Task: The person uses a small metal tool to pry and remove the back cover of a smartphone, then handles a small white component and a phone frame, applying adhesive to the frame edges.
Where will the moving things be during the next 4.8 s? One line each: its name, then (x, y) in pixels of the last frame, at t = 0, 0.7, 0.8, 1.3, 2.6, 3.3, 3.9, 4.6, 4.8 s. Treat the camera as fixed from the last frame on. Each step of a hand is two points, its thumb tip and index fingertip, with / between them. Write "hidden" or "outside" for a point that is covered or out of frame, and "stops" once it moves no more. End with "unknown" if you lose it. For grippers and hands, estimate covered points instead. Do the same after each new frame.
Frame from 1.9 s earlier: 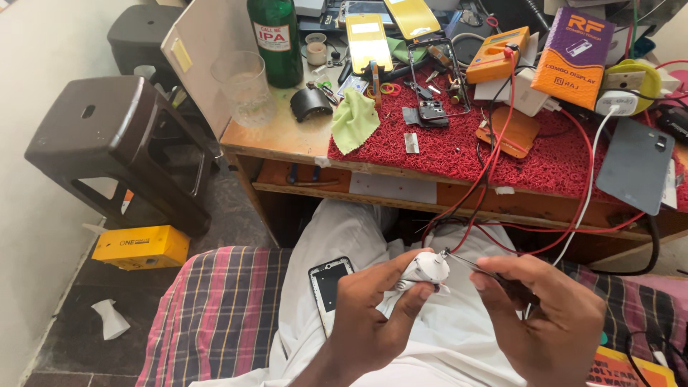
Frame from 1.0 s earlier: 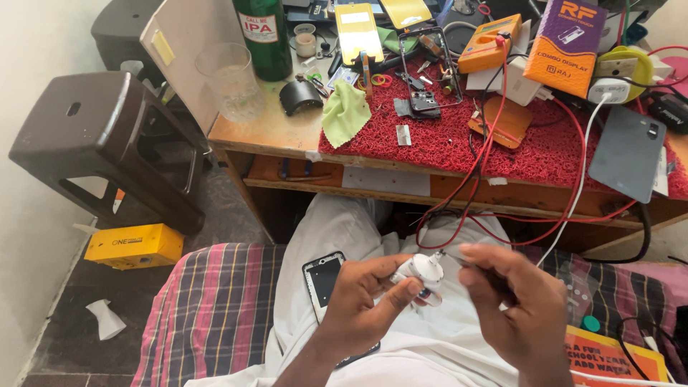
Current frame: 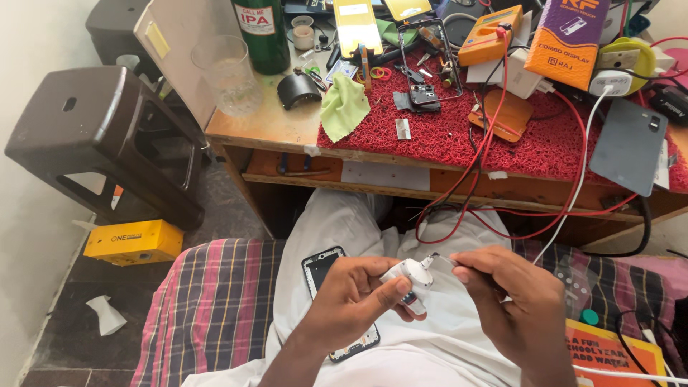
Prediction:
white glue tube: (410, 279) (404, 289) (404, 290) (408, 295) (409, 301) (401, 301) (402, 320) (395, 324) (393, 316)
metal tweezers: (457, 262) (450, 276) (448, 276) (448, 283) (444, 291) (436, 294) (439, 316) (434, 314) (431, 302)
left hand: (407, 281)/(424, 276) (401, 290)/(417, 290) (401, 291)/(417, 290) (403, 297)/(419, 295) (395, 299)/(417, 303) (388, 301)/(408, 303) (390, 322)/(412, 319) (382, 327)/(407, 328) (382, 316)/(405, 320)
right hand: (458, 269)/(461, 258) (451, 287)/(452, 274) (449, 287)/(452, 274) (451, 293)/(449, 280) (447, 303)/(443, 292) (436, 307)/(437, 298) (442, 328)/(442, 322) (435, 325)/(438, 315) (435, 309)/(429, 304)

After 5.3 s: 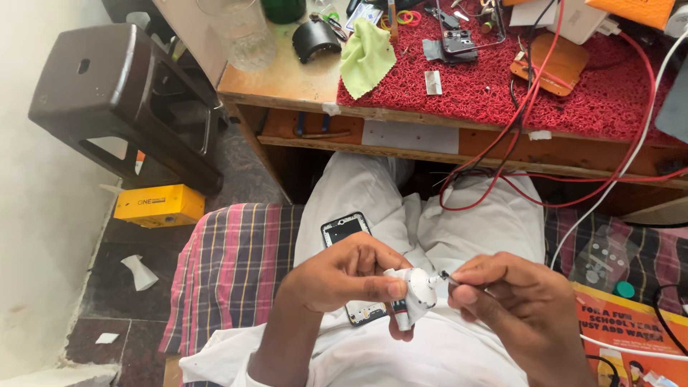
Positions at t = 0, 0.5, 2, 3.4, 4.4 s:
white glue tube: (412, 291) (417, 305) (403, 251) (420, 264) (416, 259)
metal tweezers: (451, 279) (451, 295) hidden hidden hidden
left hand: (398, 293)/(422, 297) (398, 300)/(418, 309) (396, 250)/(409, 265) (409, 263)/(432, 272) (397, 253)/(424, 271)
right hand: (466, 297)/(461, 287) (461, 305)/(453, 291) (670, 23)/(677, 7) (596, 51)/(592, 46) outside

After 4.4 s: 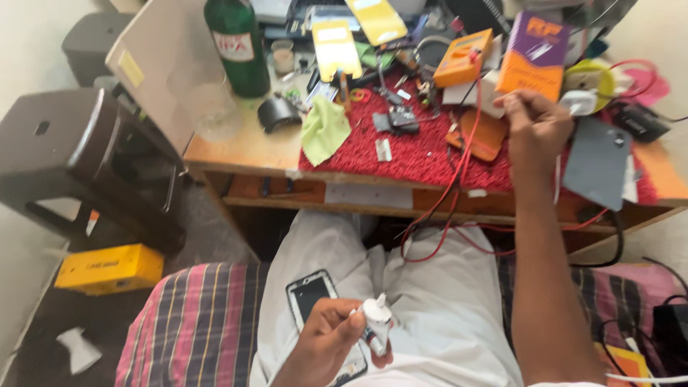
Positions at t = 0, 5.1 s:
right hand: (508, 90)/(500, 89) (463, 188)/(466, 182)

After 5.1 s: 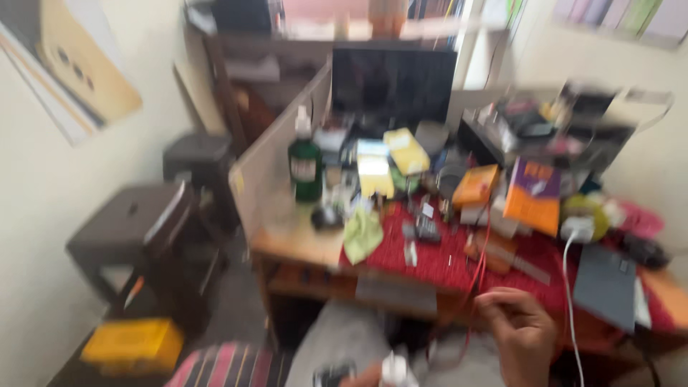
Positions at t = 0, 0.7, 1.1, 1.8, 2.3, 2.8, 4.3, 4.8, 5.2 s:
white glue tube: hidden (395, 383) (419, 374) (417, 380) (422, 378) (435, 383) (448, 252) stops
opened smartphone body: (334, 377) (334, 377) (334, 377) outside outside outside outside stops
red and black phone frame: hidden (430, 210) (430, 210) (430, 210) (430, 210) (430, 210) (435, 187) (431, 258) (440, 317)
right hand: (486, 301)/(489, 295) outside/(401, 370) (433, 383)/(420, 362) outside/(418, 366) outside/(423, 363) outside/(438, 369) (439, 266)/(455, 266) (468, 308)/(447, 306) (456, 357)/(439, 358)

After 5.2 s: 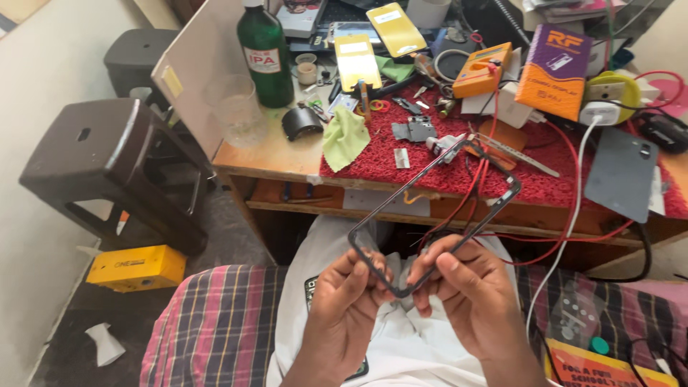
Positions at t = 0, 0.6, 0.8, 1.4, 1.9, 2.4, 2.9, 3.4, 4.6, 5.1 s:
metal tweezers: (518, 155) (518, 155) (518, 155) (500, 140) (422, 350) (400, 361) (388, 373) (379, 349) (368, 295) (373, 298)
red and black phone frame: (434, 218) (376, 298) (372, 292) (358, 273) (348, 275) (332, 277) (319, 280) (335, 289) (382, 313) (387, 319)
left hand: (360, 267)/(372, 268) (323, 252)/(399, 250) (324, 250)/(394, 242) (301, 245)/(359, 223) (287, 254)/(350, 230) (272, 261)/(334, 231) (260, 274)/(319, 227) (282, 285)/(332, 232) (333, 283)/(378, 248) (336, 283)/(383, 250)
right hand: (451, 257)/(432, 259) (409, 315)/(398, 335) (401, 311)/(390, 331) (480, 134)/(488, 124) (434, 358)/(414, 338) (401, 376)/(390, 350) outside/(388, 367) (389, 375)/(383, 344) (385, 300)/(369, 277) (396, 306)/(377, 283)

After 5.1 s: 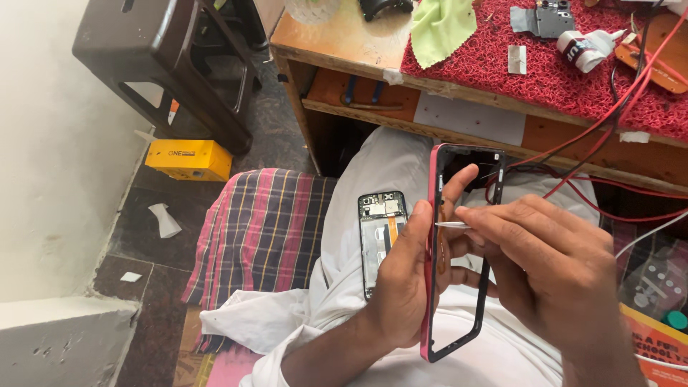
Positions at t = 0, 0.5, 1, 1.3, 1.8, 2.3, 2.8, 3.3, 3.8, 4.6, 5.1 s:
metal tweezers: (458, 226) (466, 235) (479, 236) (480, 236) (477, 236) (476, 239) (501, 245) (485, 334) (460, 342) (456, 351) (447, 348)
red and black phone frame: (463, 250) (466, 255) (471, 256) (474, 258) (475, 260) (474, 264) (476, 264) (439, 230) (409, 216) (395, 216) (393, 224)
left hand: (414, 201)/(471, 171) (429, 204)/(476, 182) (433, 203)/(491, 186) (437, 204)/(494, 188) (440, 206)/(491, 185) (442, 209)/(491, 192) (445, 211)/(492, 195) (375, 192)/(439, 160) (346, 194)/(410, 155) (335, 203)/(401, 156) (332, 219)/(398, 166)
right hand: (482, 239)/(470, 209) (480, 250)/(480, 227) (494, 243)/(497, 222) (489, 243)/(498, 224) (493, 242)/(493, 226) (496, 246)/(485, 231) (491, 249)/(502, 227) (463, 337)/(467, 318) (443, 349)/(440, 322) (440, 355)/(441, 340) (427, 346)/(433, 337)

